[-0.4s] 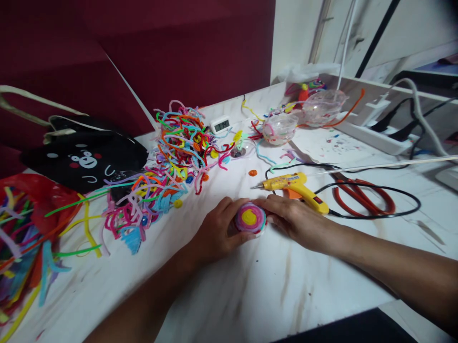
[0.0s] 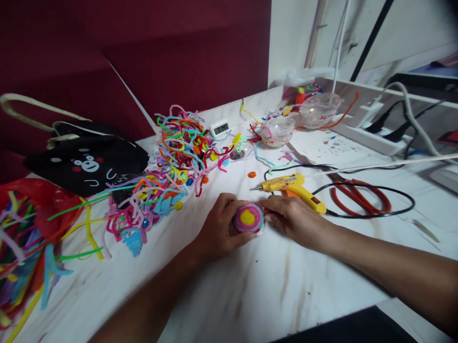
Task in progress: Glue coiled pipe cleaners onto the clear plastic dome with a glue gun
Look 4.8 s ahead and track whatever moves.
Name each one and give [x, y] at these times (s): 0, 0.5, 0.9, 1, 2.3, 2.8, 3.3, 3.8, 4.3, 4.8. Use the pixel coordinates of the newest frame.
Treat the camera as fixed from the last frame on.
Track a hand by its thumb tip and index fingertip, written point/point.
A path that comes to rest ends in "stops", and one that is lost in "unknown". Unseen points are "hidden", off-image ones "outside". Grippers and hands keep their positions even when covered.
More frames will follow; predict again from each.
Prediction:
plastic dome with coiled pipe cleaners: [249, 219] [248, 220] [248, 219] [248, 220] hidden [235, 217] [241, 226] [252, 230] [255, 234] [256, 235]
yellow hot glue gun: [293, 187] [293, 187] [292, 186] [293, 186] [310, 167] [338, 181] [323, 188] [305, 180] [283, 188] [282, 191]
right hand: [267, 216]/[253, 214] [266, 216]/[256, 219] [302, 197]/[305, 197] [302, 200]/[308, 201] [301, 192]/[313, 182] [311, 202]/[311, 196] [302, 211]/[296, 201] [288, 203]/[283, 207] [266, 222]/[276, 218] [265, 221]/[278, 222]

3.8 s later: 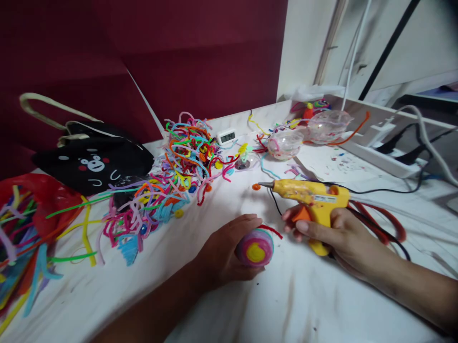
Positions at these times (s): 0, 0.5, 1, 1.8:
yellow hot glue gun: [315, 200] [293, 207] [291, 210] [328, 200]
left hand: [261, 271]/[258, 223] [262, 273]/[266, 236] [262, 273]/[265, 245] [254, 269]/[251, 237]
right hand: [296, 224]/[290, 226] [273, 243]/[283, 238] [271, 242]/[284, 243] [307, 229]/[298, 217]

